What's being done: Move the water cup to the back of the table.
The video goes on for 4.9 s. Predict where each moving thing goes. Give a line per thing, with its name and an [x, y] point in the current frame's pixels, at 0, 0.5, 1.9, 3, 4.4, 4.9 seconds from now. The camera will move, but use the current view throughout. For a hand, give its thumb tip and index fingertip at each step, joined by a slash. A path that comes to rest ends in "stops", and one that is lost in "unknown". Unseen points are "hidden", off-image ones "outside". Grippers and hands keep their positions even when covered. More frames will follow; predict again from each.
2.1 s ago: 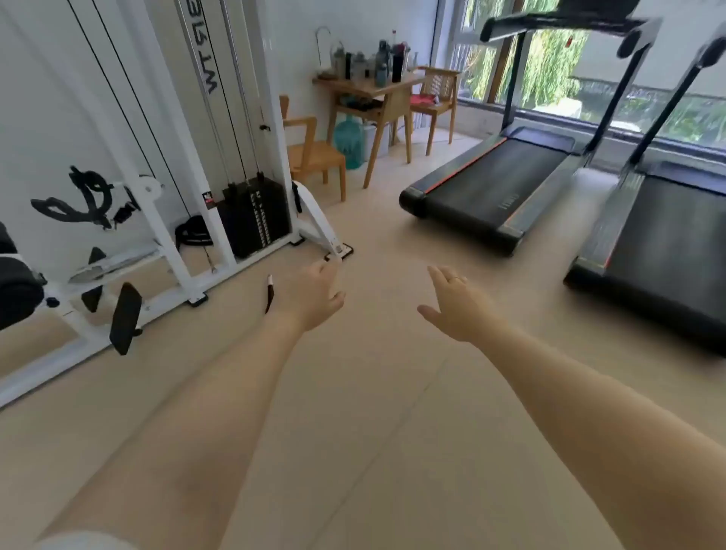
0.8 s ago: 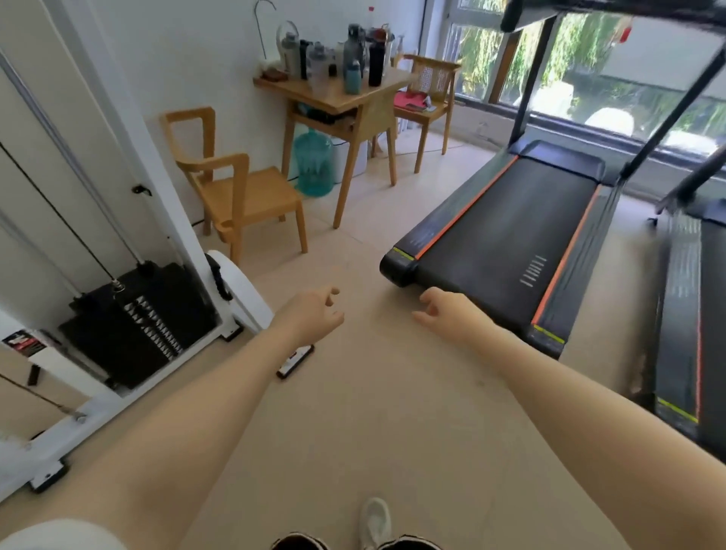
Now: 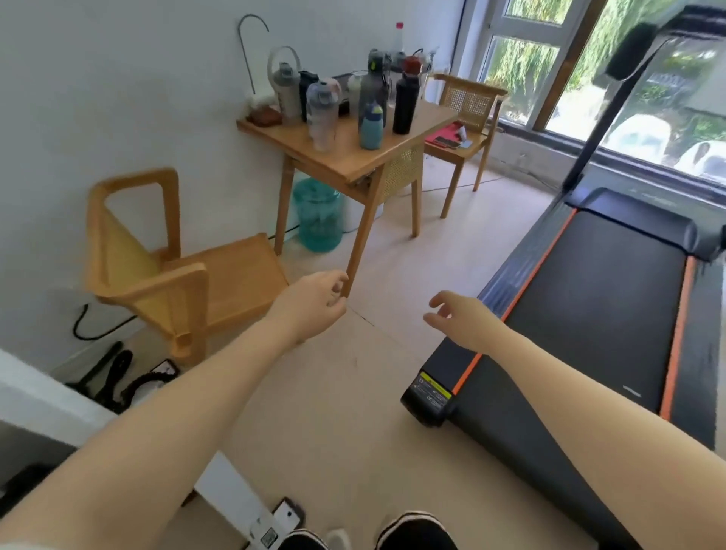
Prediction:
tall smoky bottle with patterned strap: [373, 85] [373, 85] [378, 93] outside [279, 67] [279, 67]
opaque gray shaker: hidden [394, 37] [389, 62] outside [308, 62] [316, 66]
left hand: [347, 294]/[349, 272] [387, 160]/[388, 141] [388, 61]/[372, 53] outside [305, 61]/[293, 51] [320, 80]/[307, 58]
right hand: [423, 311]/[429, 301] [428, 172]/[433, 174] [376, 50]/[375, 45] outside [309, 76]/[294, 51] [334, 91]/[325, 82]

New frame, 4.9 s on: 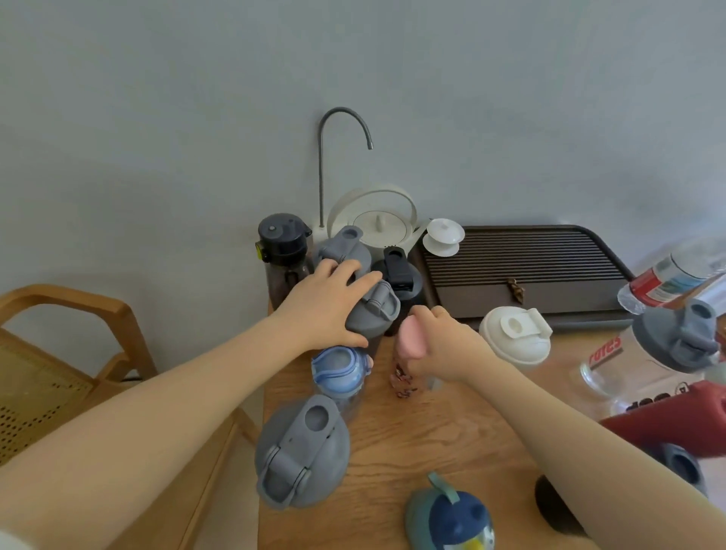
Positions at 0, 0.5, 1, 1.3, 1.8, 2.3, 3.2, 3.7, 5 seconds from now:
opaque gray shaker: [372, 312] [381, 316] [380, 322] [382, 324] [401, 314] [394, 306] [400, 266] stops
clear shaker with gray lid: [343, 248] [343, 248] [343, 248] [343, 248] [343, 248] [352, 265] [350, 283] [342, 277] [342, 277]
small black shaker: [398, 284] [404, 284] [404, 294] [431, 321] [465, 325] [465, 325] [465, 325] [435, 339] [390, 352]
pink-lidded cartoon bottle: [411, 354] [440, 393] stops
clear bottle with blue lid: [340, 378] [340, 378] [340, 378] [340, 378] [340, 378] [340, 378] [340, 378] [342, 381] [290, 367]
left hand: [372, 338]/[381, 263] [370, 331]/[404, 278] [379, 353]/[395, 280] [385, 347]/[393, 279] [418, 325]/[414, 263] [359, 281]/[383, 241] [367, 285]/[357, 228] [370, 390]/[348, 359] [306, 368]/[297, 327]
right hand: [406, 364]/[411, 313] [409, 292]/[413, 260] [406, 318]/[390, 266] [437, 343]/[417, 292] [452, 345]/[421, 276] [395, 326]/[379, 245] [423, 295]/[439, 241] [418, 360]/[425, 301] [360, 382]/[338, 360]

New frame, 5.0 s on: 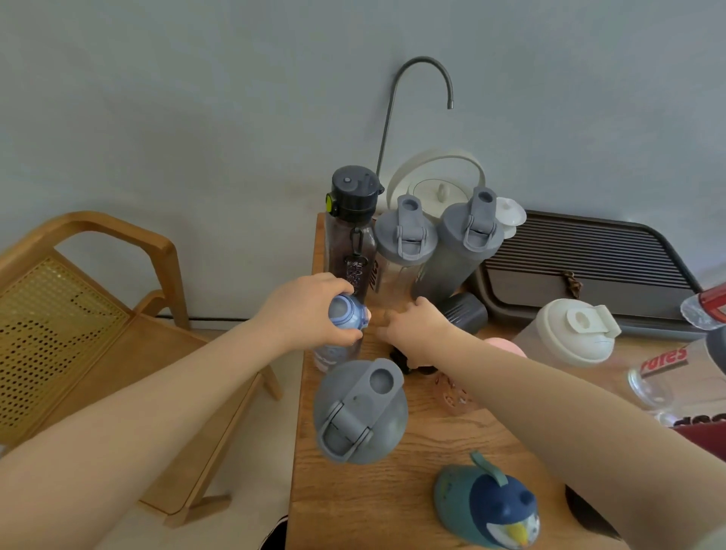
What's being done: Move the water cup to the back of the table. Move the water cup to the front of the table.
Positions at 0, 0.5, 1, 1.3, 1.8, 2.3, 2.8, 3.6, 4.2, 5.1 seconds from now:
small black shaker: [442, 327] [443, 319] [419, 330] [417, 334] [417, 334] [417, 334] [417, 334] [417, 334] [417, 334] [440, 328]
pink-lidded cartoon bottle: [474, 380] [474, 380] [474, 380] [474, 380] [474, 380] [474, 380] [474, 380] [484, 365] [426, 409] [431, 409]
clear bottle with blue lid: [344, 325] [365, 322] [352, 325] [345, 333] [355, 304] [488, 270] [522, 306] [549, 398] [532, 392] [532, 392]
clear shaker with gray lid and red print: [361, 411] [361, 411] [361, 411] [361, 411] [361, 411] [345, 358] [366, 302] [358, 299] stops
white-lidded shaker: [567, 336] [567, 336] [567, 336] [567, 336] [567, 336] [567, 336] [567, 336] [567, 336] [570, 335] [491, 347]
left hand: [364, 329]/[356, 287] [386, 326]/[378, 290] [374, 335]/[374, 286] [351, 300]/[341, 276] [332, 462]/[366, 359] [345, 397]/[373, 316] [376, 338]/[390, 255] [526, 400]/[522, 331] [461, 439]/[468, 371] [432, 344]/[459, 300]
right hand: [405, 351]/[383, 327] [457, 322]/[435, 296] [447, 314]/[413, 296] [394, 306]/[368, 271] [361, 314]/[343, 256] [536, 229]/[530, 189] [570, 280]/[564, 234] [583, 417]/[585, 372] [571, 366]/[539, 298] [512, 381]/[475, 293]

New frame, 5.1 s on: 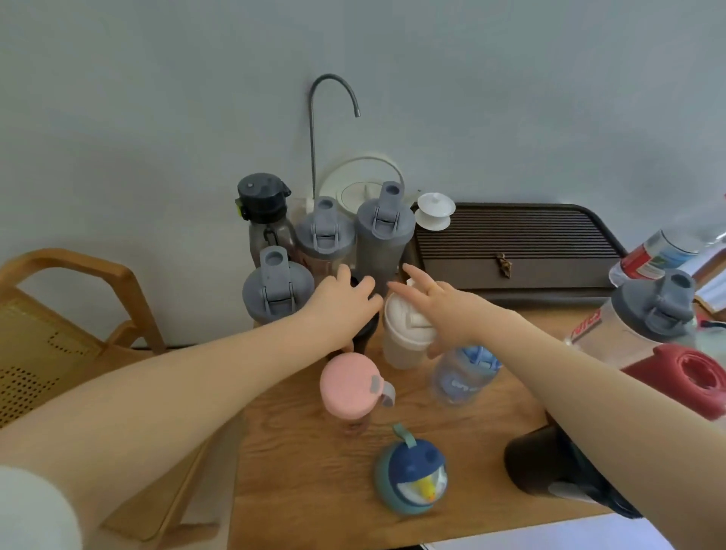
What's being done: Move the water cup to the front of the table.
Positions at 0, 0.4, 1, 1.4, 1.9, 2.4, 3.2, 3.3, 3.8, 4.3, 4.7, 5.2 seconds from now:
small black shaker: [361, 314] [342, 307] [340, 289] stops
pink-lidded cartoon bottle: [353, 389] [353, 389] [365, 387] [309, 387] [310, 379] [298, 365] stops
clear bottle with blue lid: [466, 372] [466, 372] [465, 366] [369, 371] [358, 353] stops
white-lidded shaker: [408, 325] [394, 312] [404, 298] stops
teal penguin bottle: [411, 474] [411, 474] [411, 474] [411, 474] [411, 474] [420, 485] [437, 398] [435, 394] [447, 397] [524, 391] stops
large black shaker: [567, 471] [567, 471] [567, 471] [567, 471] [567, 471] [588, 479] [509, 387] [496, 361] [468, 309] [474, 289] stops
red thermos: [669, 383] [669, 383] [669, 383] [669, 383] [669, 383] [669, 383] [669, 383] [669, 383] [669, 383] [665, 397] [607, 386] [509, 352]
clear shaker with gray lid and red lettering: [633, 319] [633, 319] [633, 319] [633, 319] [633, 319] [633, 319] [633, 319] [633, 319] [633, 319] [650, 302] [610, 313] [521, 302]
left hand: [352, 329]/[375, 286] [349, 313]/[363, 277] [373, 424]/[382, 352] [305, 400]/[345, 339] [279, 402]/[318, 341] [436, 527]/[456, 421] [438, 390]/[435, 341] [430, 387]/[428, 343] [458, 370]/[460, 332] outside [646, 395]/[635, 323] [533, 355]/[521, 295]
right hand: [429, 355]/[389, 278] [400, 337]/[392, 265] [460, 380]/[458, 316] [367, 380]/[362, 323] [344, 366]/[352, 297] [537, 464]/[506, 397] [516, 409]/[503, 337] [498, 375]/[493, 309] [471, 324]/[473, 252] [680, 333]/[675, 276] [635, 339]/[607, 278] [549, 317]/[528, 259]

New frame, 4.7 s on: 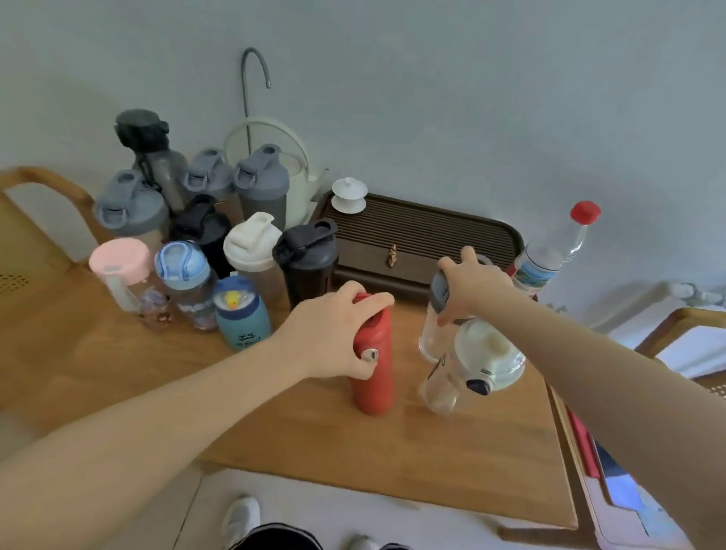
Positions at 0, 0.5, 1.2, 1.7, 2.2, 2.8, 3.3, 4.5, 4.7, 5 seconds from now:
pink-lidded cartoon bottle: [132, 280] [132, 280] [132, 280] [132, 280] [132, 280] [132, 280] [132, 280] [131, 284] [118, 287] [166, 321]
teal penguin bottle: [242, 314] [242, 314] [242, 314] [242, 314] [242, 314] [217, 323] [234, 386] [357, 349] stops
red thermos: [372, 352] [298, 302] [289, 286] stops
clear shaker with gray lid and red lettering: [448, 308] [364, 278] [365, 272] [369, 275] [361, 271] [351, 267] stops
clear bottle with cream lid and navy button: [474, 365] [474, 365] [474, 365] [477, 375] [322, 354] [84, 329] [136, 314] [36, 274] [72, 257] [144, 258]
left hand: [379, 356]/[395, 292] [301, 301]/[314, 249] [347, 308]/[358, 254] [382, 329]/[390, 284] [318, 396]/[326, 287] [100, 369]/[76, 281] [137, 352]/[120, 271] [31, 305]/outside [60, 286]/[42, 229] [122, 289]/[112, 234]
right hand: [434, 325]/[438, 268] [357, 285]/[362, 233] [450, 300]/[443, 263] [470, 403]/[457, 318] [323, 383]/[306, 270] [211, 309]/[226, 289] [228, 385]/[235, 345] [100, 279]/[110, 242] [72, 290]/[92, 239] [117, 314]/[149, 260]

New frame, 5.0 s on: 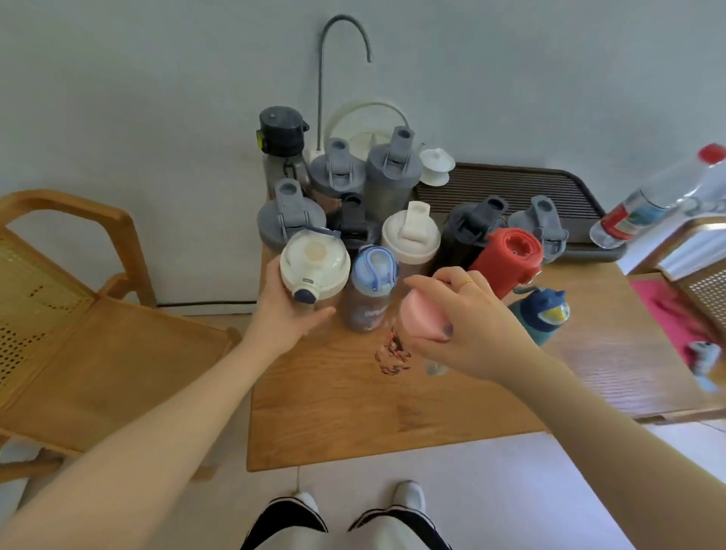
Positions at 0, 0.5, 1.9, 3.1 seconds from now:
pink-lidded cartoon bottle: [415, 329] [472, 335] [458, 287] [466, 298]
teal penguin bottle: [539, 314] [539, 314] [539, 314] [492, 300]
red thermos: [504, 264] [504, 264] [428, 280] [421, 270]
clear shaker with gray lid and red lettering: [538, 232] [538, 232] [538, 232] [519, 246]
clear bottle with cream lid and navy button: [314, 272] [281, 275] stops
left hand: [333, 309]/[295, 254] [418, 267]/[384, 194] [449, 297]/[445, 216] [468, 283]/[482, 252]
right hand: [405, 334]/[402, 273] [471, 343]/[462, 284] [454, 298]/[476, 236] [506, 310]/[534, 249]

